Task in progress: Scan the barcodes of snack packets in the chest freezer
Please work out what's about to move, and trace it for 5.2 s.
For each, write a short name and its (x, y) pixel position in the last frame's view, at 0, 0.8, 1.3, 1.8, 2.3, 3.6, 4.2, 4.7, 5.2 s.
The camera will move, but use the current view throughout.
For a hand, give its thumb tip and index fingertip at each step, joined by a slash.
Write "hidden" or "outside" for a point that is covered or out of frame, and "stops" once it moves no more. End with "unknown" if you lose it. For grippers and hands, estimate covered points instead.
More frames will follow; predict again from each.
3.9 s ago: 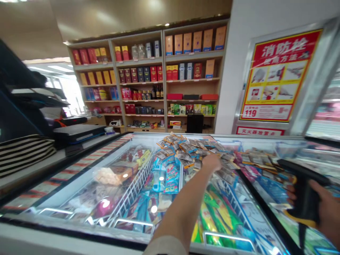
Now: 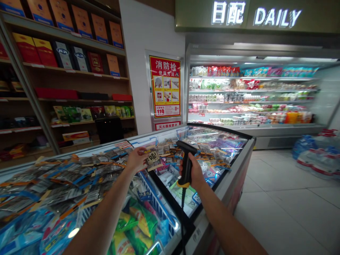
black and yellow barcode scanner: (186, 162) (189, 161) (188, 161) (190, 160) (189, 160) (196, 157) stops
beige-edged snack packet: (152, 158) (159, 147) (166, 147) (166, 144) (164, 146) hidden hidden hidden hidden
left hand: (149, 153)/(147, 147) (156, 150)/(155, 147) (160, 152)/(157, 144) (161, 151)/(158, 148) (160, 152)/(156, 148) unknown
right hand: (188, 152)/(183, 156) (191, 151)/(185, 155) (192, 151)/(185, 155) (194, 151)/(186, 154) (192, 151)/(184, 154) (199, 149)/(194, 151) (196, 151)/(191, 152) stops

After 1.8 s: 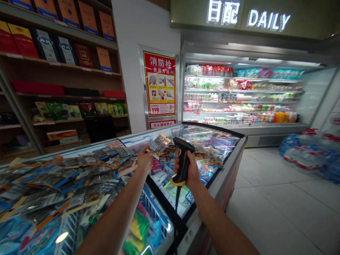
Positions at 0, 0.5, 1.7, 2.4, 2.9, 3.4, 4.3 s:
right hand: (188, 151)/(179, 154) (186, 151)/(177, 153) (193, 149)/(188, 150) (190, 150)/(185, 152) stops

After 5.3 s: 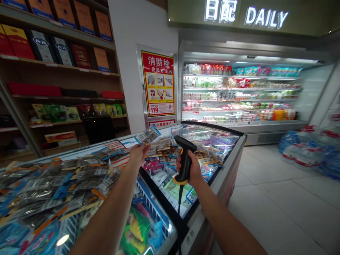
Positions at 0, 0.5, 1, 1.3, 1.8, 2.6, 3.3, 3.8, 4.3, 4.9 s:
black and yellow barcode scanner: (185, 158) (189, 157) (191, 157) (189, 156) (202, 156) (204, 159) (189, 164) (196, 163) (185, 160) (188, 161)
blue-edged snack packet: (148, 135) (163, 142) (166, 145) (165, 146) (165, 144) (165, 141) hidden hidden hidden hidden
left hand: (145, 146)/(143, 143) (162, 150)/(160, 149) (166, 153)/(164, 151) (166, 155)/(163, 153) unknown
right hand: (188, 150)/(180, 151) (192, 149)/(185, 152) (193, 146)/(186, 150) (191, 143)/(185, 149) (203, 145)/(198, 150) (205, 148)/(199, 153) (190, 152)/(186, 159) (196, 151)/(192, 156) (184, 148)/(181, 154) (188, 149)/(183, 154)

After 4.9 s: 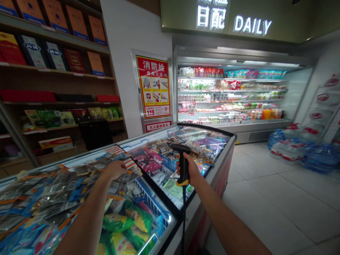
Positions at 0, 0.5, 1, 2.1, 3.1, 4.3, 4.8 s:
black and yellow barcode scanner: (183, 163) (184, 165) (179, 166) (186, 170) (181, 172) (173, 166) (184, 164)
orange-edged snack packet: (131, 169) (148, 160) (157, 156) (161, 148) hidden hidden hidden
clear brown snack packet: hidden hidden hidden hidden hidden (155, 160) (163, 149)
left hand: (126, 171)/(126, 172) (148, 160)/(148, 156) (156, 162)/(159, 158) (159, 156)/(158, 154) unknown
right hand: (183, 153)/(179, 157) (184, 154)/(180, 159) (179, 156)/(175, 162) (185, 159)/(182, 164) (179, 161)/(176, 167) (171, 153)/(167, 160) (183, 153)/(180, 158)

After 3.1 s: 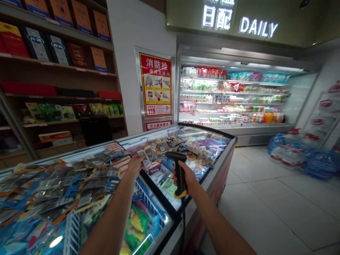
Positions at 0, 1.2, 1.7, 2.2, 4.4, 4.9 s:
black and yellow barcode scanner: (180, 173) (172, 166) (183, 164) (174, 167) (170, 172) (175, 172)
clear brown snack packet: hidden (154, 159) (162, 148) hidden hidden hidden
right hand: (178, 161)/(175, 167) (171, 153)/(167, 160) (183, 153)/(179, 159) (175, 155)/(171, 161) (169, 160)/(166, 167) (173, 159)/(169, 166)

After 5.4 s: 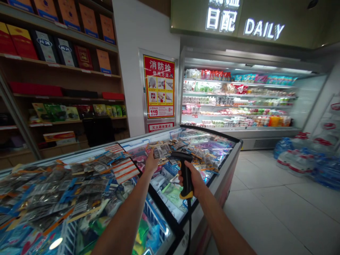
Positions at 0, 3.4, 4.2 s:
black and yellow barcode scanner: (185, 174) (185, 179) (194, 173)
orange-edged snack packet: hidden (154, 154) (162, 149)
right hand: (185, 160)/(181, 166) (183, 165)/(178, 171) (193, 160)/(188, 166)

